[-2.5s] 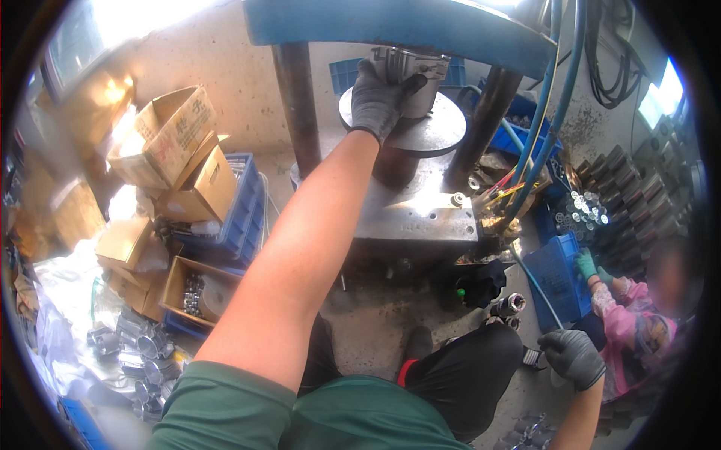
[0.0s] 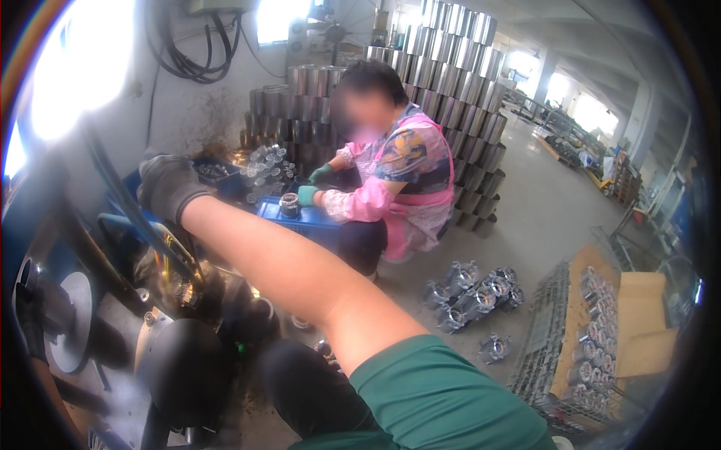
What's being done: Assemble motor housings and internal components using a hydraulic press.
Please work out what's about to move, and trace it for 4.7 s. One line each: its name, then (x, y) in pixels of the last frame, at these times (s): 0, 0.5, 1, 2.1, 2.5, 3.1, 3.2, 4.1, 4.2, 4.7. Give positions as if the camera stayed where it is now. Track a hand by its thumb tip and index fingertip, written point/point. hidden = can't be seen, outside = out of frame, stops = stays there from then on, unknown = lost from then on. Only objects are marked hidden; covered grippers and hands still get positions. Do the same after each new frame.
ribbed aluminium motor housing: (45, 306) (50, 295) (56, 284) (54, 320) (135, 389) (172, 376) (173, 377) (188, 383) stops
blue press lever with metal ball knob: (178, 245) (171, 240) (202, 242) (247, 282) stops
right hand: (144, 189)/(152, 181) (149, 187)/(157, 177) (173, 183)/(182, 176) (126, 380)/(114, 349) (146, 346)/(140, 384) (177, 348)/(176, 356) (178, 346)/(178, 358) (197, 356)/(189, 374) (196, 364)/(192, 385) (194, 374)/(194, 386)

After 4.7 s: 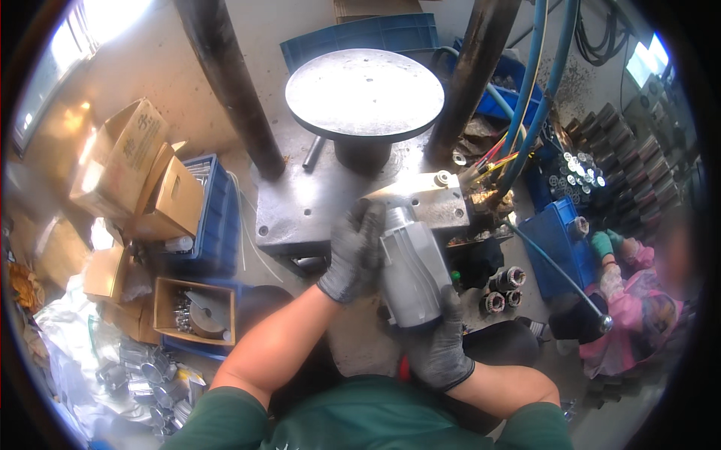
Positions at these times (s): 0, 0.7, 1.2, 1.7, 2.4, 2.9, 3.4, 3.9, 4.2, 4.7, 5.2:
ribbed aluminium motor housing: (410, 268) (408, 260) (409, 225) (354, 203) (342, 220) (344, 211) (355, 214) (345, 214) (339, 212) (336, 211) (346, 210)
left hand: (380, 201)/(390, 213) (376, 196)/(384, 207) (352, 188)/(377, 204) (301, 172)/(313, 186) (304, 184)/(309, 190) (310, 193)/(313, 197) (301, 182)/(316, 192) (296, 187)/(312, 199) (289, 176)/(304, 194) (289, 182)/(300, 189) (299, 175)/(309, 191)
right hand: (451, 286)/(409, 275) (451, 268)/(415, 263) (416, 265)/(443, 222) (384, 208)/(374, 190) (335, 245)/(344, 197) (357, 201)/(357, 179) (372, 224)/(393, 169) (361, 235)/(363, 189) (360, 234)/(365, 195) (356, 235)/(360, 194) (366, 239)/(369, 192)

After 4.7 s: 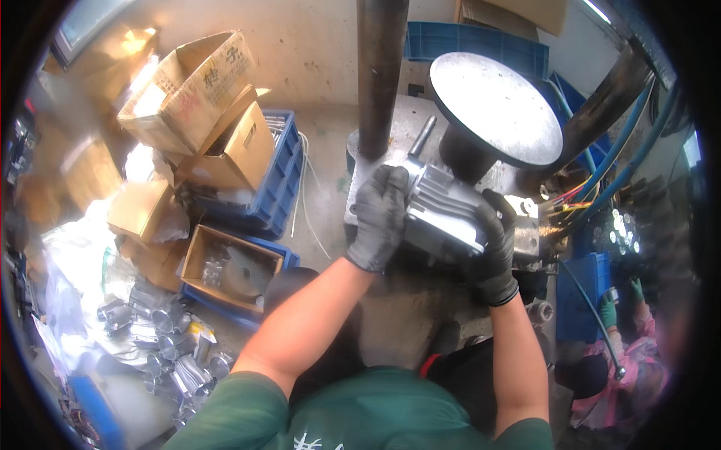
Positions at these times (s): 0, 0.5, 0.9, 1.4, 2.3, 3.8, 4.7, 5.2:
ribbed aluminium motor housing: (444, 213) (446, 213) (442, 223) (449, 197) (444, 205) (439, 223) (453, 206) (457, 210)
left hand: (404, 170)/(411, 180) (408, 164)/(412, 183) (409, 179)/(413, 198) (441, 214)/(442, 198) (441, 216)/(444, 206) (437, 243)/(407, 194) (443, 240)/(412, 186) (445, 247)/(416, 191)
right hand: (448, 240)/(479, 206) (452, 245)/(477, 204) (451, 249)/(475, 212) (488, 207)/(489, 182) (438, 174)/(448, 181) (428, 191)/(443, 188) (469, 238)/(467, 210) (493, 209)/(496, 183)

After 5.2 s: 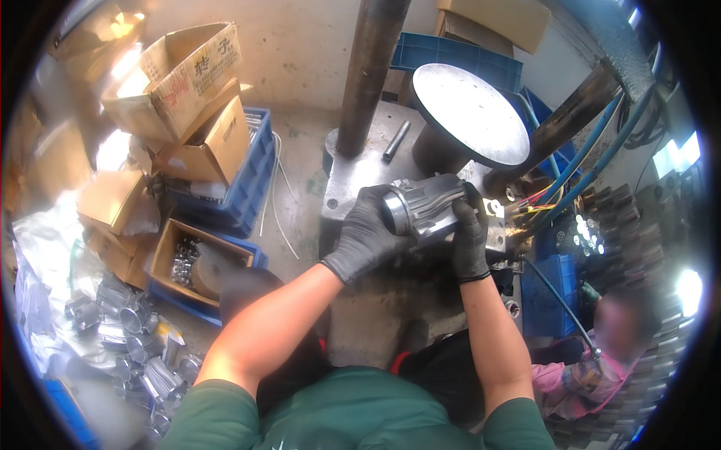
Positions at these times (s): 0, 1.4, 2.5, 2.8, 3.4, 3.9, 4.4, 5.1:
ribbed aluminium motor housing: (427, 206) (428, 210) (439, 270) (436, 271) (437, 271) (423, 273) stops
left hand: (416, 241)/(388, 188) (405, 237)/(386, 184) (441, 269)/(405, 244) (432, 269)/(414, 242) (417, 267)/(426, 258) (396, 258)/(403, 260) (396, 254)/(411, 254) (395, 243)/(412, 248)
right hand: (462, 205)/(463, 182) (474, 199)/(455, 194) (473, 289)/(440, 274) (460, 290)/(438, 270) (476, 293)/(450, 273) (480, 282)/(456, 264) (459, 291)/(449, 261) (441, 287)/(459, 262)

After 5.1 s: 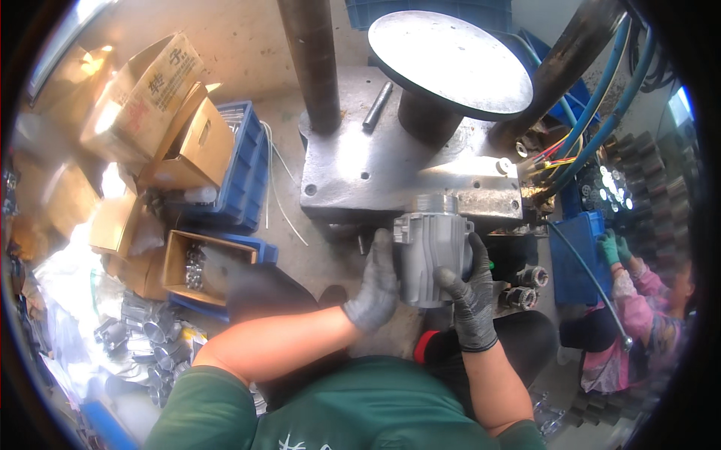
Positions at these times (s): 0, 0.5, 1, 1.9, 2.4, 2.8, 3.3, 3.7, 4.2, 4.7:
ribbed aluminium motor housing: (430, 253) (431, 248) (432, 253) (453, 282) (456, 275) (446, 264) (436, 252) (429, 252) (418, 249) (433, 260)
left hand: (385, 225)/(413, 225) (391, 217)/(429, 222) (393, 222)/(430, 228) (447, 260)/(431, 193) (439, 260)/(432, 230) (426, 207)/(415, 224) (437, 178)/(424, 197) (440, 175)/(417, 191) (428, 181)/(414, 197) (401, 191)/(398, 209)
right hand: (443, 271)/(468, 235) (462, 277)/(446, 241) (456, 289)/(450, 250) (474, 319)/(484, 263) (458, 314)/(488, 266) (443, 297)/(474, 255) (449, 269)/(450, 246) (448, 262)/(442, 245) (446, 256)/(441, 239) (430, 301)/(475, 247)

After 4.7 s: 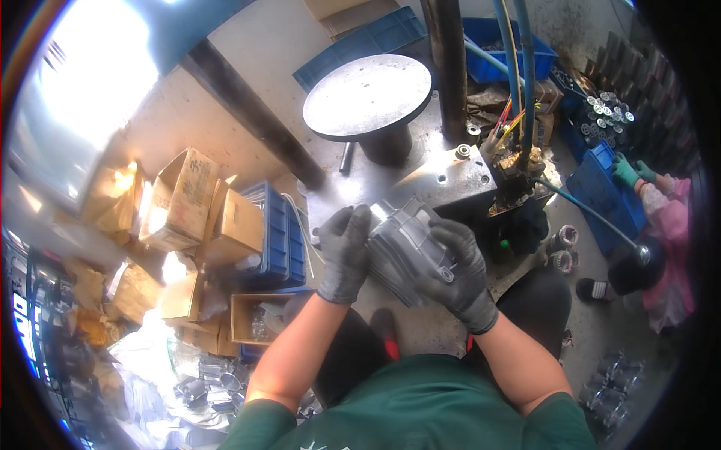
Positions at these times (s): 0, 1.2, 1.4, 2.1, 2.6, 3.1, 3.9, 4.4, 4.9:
ribbed aluminium motor housing: (406, 250) (406, 249) (406, 240) (418, 238) (422, 240) (424, 258) (425, 244) (438, 254) (427, 247)
left hand: (361, 208)/(371, 222) (338, 207)/(349, 217) (339, 214)/(359, 206) (392, 241)/(401, 217) (394, 243)/(407, 223) (374, 227)/(393, 211) (378, 236)/(414, 226) (404, 235)/(424, 234) (395, 234)/(421, 236)
right hand: (415, 283)/(434, 228) (458, 247)/(418, 231) (436, 269)/(422, 231) (435, 258)/(436, 242) (435, 258)/(439, 236) (444, 283)/(461, 237) (440, 279)/(463, 234) (441, 269)/(447, 224) (431, 241)/(434, 229)

